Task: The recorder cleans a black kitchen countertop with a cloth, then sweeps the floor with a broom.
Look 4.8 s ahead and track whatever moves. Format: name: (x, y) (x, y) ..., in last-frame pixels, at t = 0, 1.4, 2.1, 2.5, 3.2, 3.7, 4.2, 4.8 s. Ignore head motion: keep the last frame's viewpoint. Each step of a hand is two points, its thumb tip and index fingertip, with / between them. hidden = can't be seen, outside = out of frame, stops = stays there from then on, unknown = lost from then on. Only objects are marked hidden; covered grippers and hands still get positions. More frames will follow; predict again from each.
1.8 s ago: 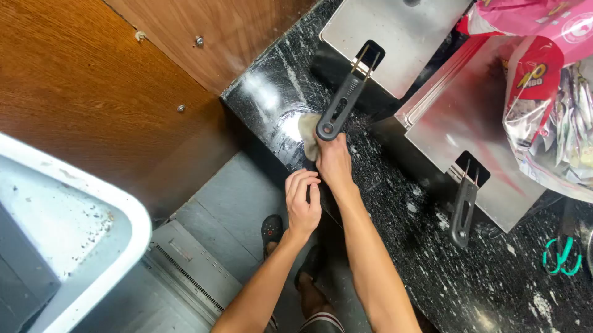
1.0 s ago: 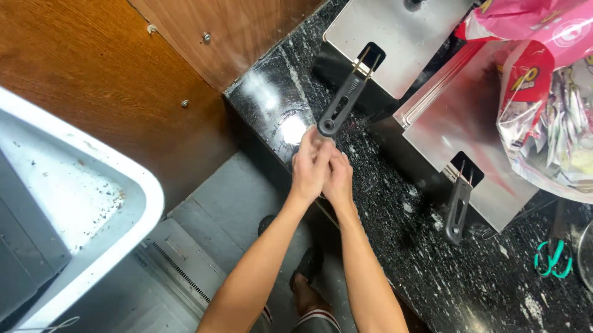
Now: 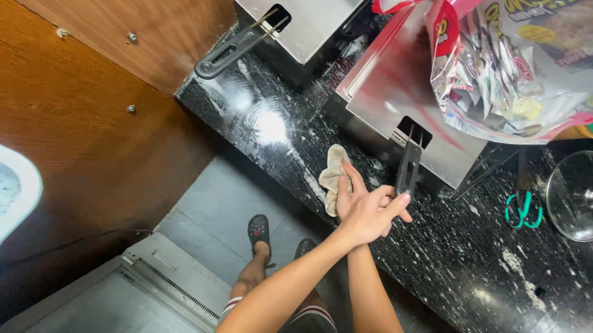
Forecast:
beige cleaning cloth: (333, 176) (281, 143) (267, 154) (363, 189) (392, 179) (344, 155) (276, 133) (307, 120)
fryer basket with black handle: (408, 170) (462, 157) stops
left hand: (406, 197)/(403, 199) (329, 176)/(332, 187) (317, 176)/(320, 182) (307, 171)/(314, 177) (344, 179)/(345, 183) (335, 179)/(332, 174) (314, 175)/(317, 171) (288, 170)/(294, 171)
right hand: (339, 178)/(344, 164) (295, 156)/(282, 139) (281, 174)/(268, 150) (360, 202)/(367, 184) (387, 191)/(396, 176) (342, 165)/(346, 152) (283, 148)/(283, 125) (309, 142)/(307, 116)

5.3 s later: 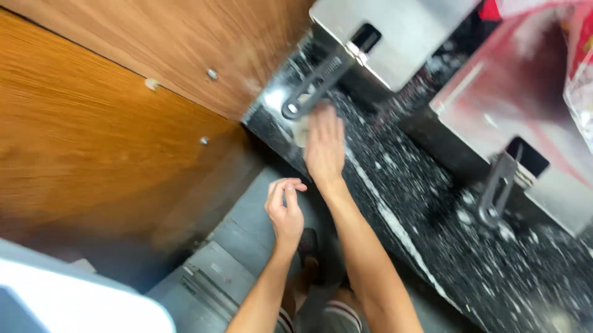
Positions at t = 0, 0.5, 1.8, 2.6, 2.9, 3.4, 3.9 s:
beige cleaning cloth: (304, 130) (323, 162) (308, 181) (361, 249) (346, 241) (385, 313) outside
left hand: (290, 185)/(298, 185) (283, 200)/(291, 199) (321, 234)/(315, 219) (393, 332)/(387, 307) outside outside outside
right hand: (308, 137)/(309, 111) (325, 178)/(328, 155) (312, 200)/(311, 177) (357, 262)/(365, 244) (348, 255)/(350, 236) (393, 329)/(392, 311) outside

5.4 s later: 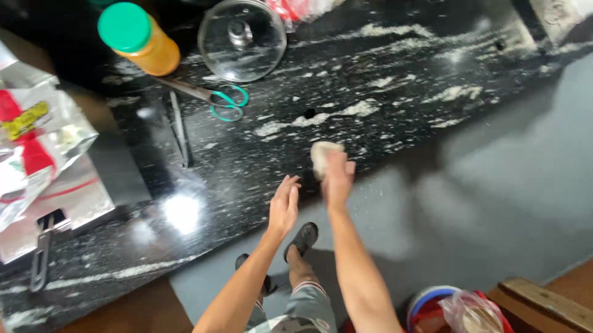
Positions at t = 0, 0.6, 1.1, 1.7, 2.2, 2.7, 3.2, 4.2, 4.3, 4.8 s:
beige cleaning cloth: (324, 157) (313, 153) (394, 159) (365, 140) (423, 150) (362, 141) (279, 112) (121, 111) (114, 115) (133, 97)
teal-handled scissors: (209, 96) (209, 96) (209, 96) (209, 96) (209, 96) (209, 96) (209, 96) (110, 130) (98, 131) (80, 117)
left hand: (294, 190)/(298, 188) (309, 182)/(305, 173) (338, 171)/(333, 157) (331, 162)/(327, 150) (352, 175)/(353, 162) (321, 171)/(321, 164) (251, 143)/(246, 136) (135, 145)/(125, 151) (125, 145)/(114, 150) (116, 129)/(106, 125)
right hand: (332, 160)/(329, 160) (305, 164)/(304, 149) (381, 167)/(385, 151) (350, 153)/(350, 136) (412, 169)/(420, 155) (368, 162)/(367, 150) (299, 132)/(294, 120) (148, 122)/(138, 115) (139, 128)/(126, 122) (161, 116)/(146, 104)

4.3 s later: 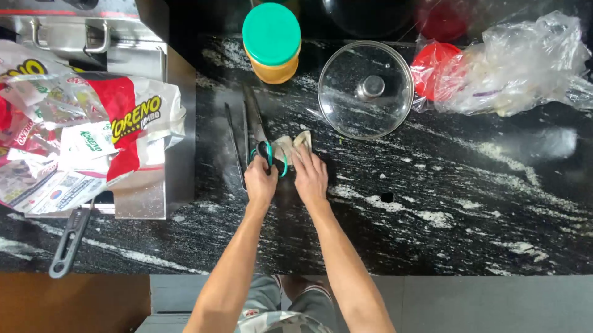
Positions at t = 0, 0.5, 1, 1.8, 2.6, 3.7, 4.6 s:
beige cleaning cloth: (293, 147) (318, 141) (329, 146) (370, 177) (355, 202) (281, 131) (321, 150)
teal-handled scissors: (263, 143) (266, 133) (283, 180) stops
glass pot lid: (365, 90) (365, 90) (365, 90) (378, 101) (363, 159) (414, 202) (496, 260)
left hand: (275, 167)/(265, 168) (284, 158)/(281, 152) (309, 162)/(308, 155) (360, 139)/(359, 142) (338, 191)/(338, 164) (291, 143)/(289, 130) (312, 162)/(325, 146)
right hand: (300, 166)/(296, 156) (323, 165)/(321, 150) (336, 170)/(333, 151) (372, 200)/(369, 187) (396, 188)/(422, 177) (391, 197)/(414, 189) (355, 226)/(364, 218)

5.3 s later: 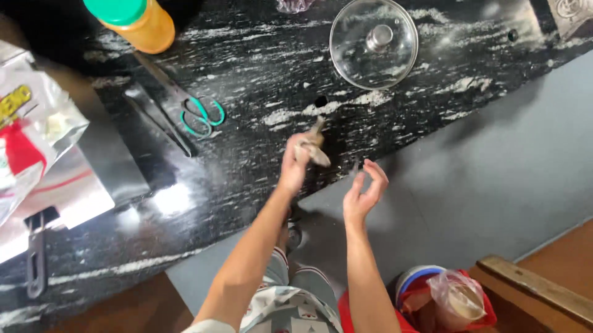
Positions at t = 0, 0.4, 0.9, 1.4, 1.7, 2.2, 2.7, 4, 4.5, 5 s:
beige cleaning cloth: (312, 148) (247, 124) (366, 201) (405, 208) (347, 160) (221, 143) (155, 165) (82, 105) (142, 114) (161, 117)
teal-handled scissors: (188, 101) (188, 101) (188, 101) (188, 101) (188, 101) (188, 101) (168, 118) (257, 92) stops
metal tongs: (159, 123) (159, 123) (159, 123) (159, 123) (159, 123) (159, 123) (100, 150) hidden (96, 176) (96, 176)
left hand: (307, 148)/(310, 138) (249, 139)/(240, 124) (360, 212)/(367, 197) (400, 209)/(407, 199) (342, 171)/(348, 156) (226, 156)/(218, 142) (168, 170)/(158, 159) (100, 106)/(75, 102) (160, 125)/(135, 106) (167, 133)/(159, 107)
right hand: (362, 173)/(366, 166) (327, 187)/(330, 181) (372, 220)/(378, 216) (398, 229)/(410, 227) (381, 229)/(393, 225) (269, 171)/(272, 161) (188, 146)/(181, 125) (152, 134)/(140, 119) (181, 138)/(176, 128) (238, 141)/(238, 134)

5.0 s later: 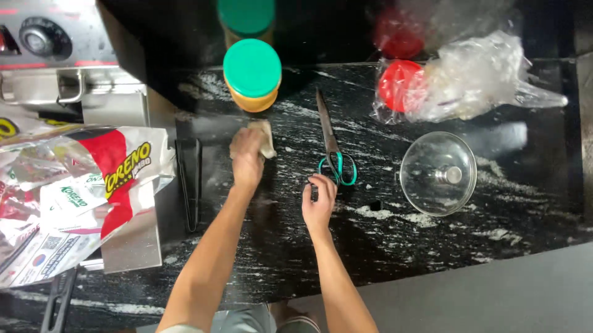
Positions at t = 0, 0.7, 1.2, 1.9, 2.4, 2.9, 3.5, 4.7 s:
beige cleaning cloth: (260, 138) (367, 282) (391, 284) (354, 307) hidden hidden hidden hidden
left hand: (257, 151)/(263, 130) (385, 297)/(393, 293) (387, 269)/(393, 262) outside outside outside outside outside
right hand: (310, 184)/(313, 179) (394, 309)/(402, 308) (389, 323)/(405, 325) outside outside outside outside outside

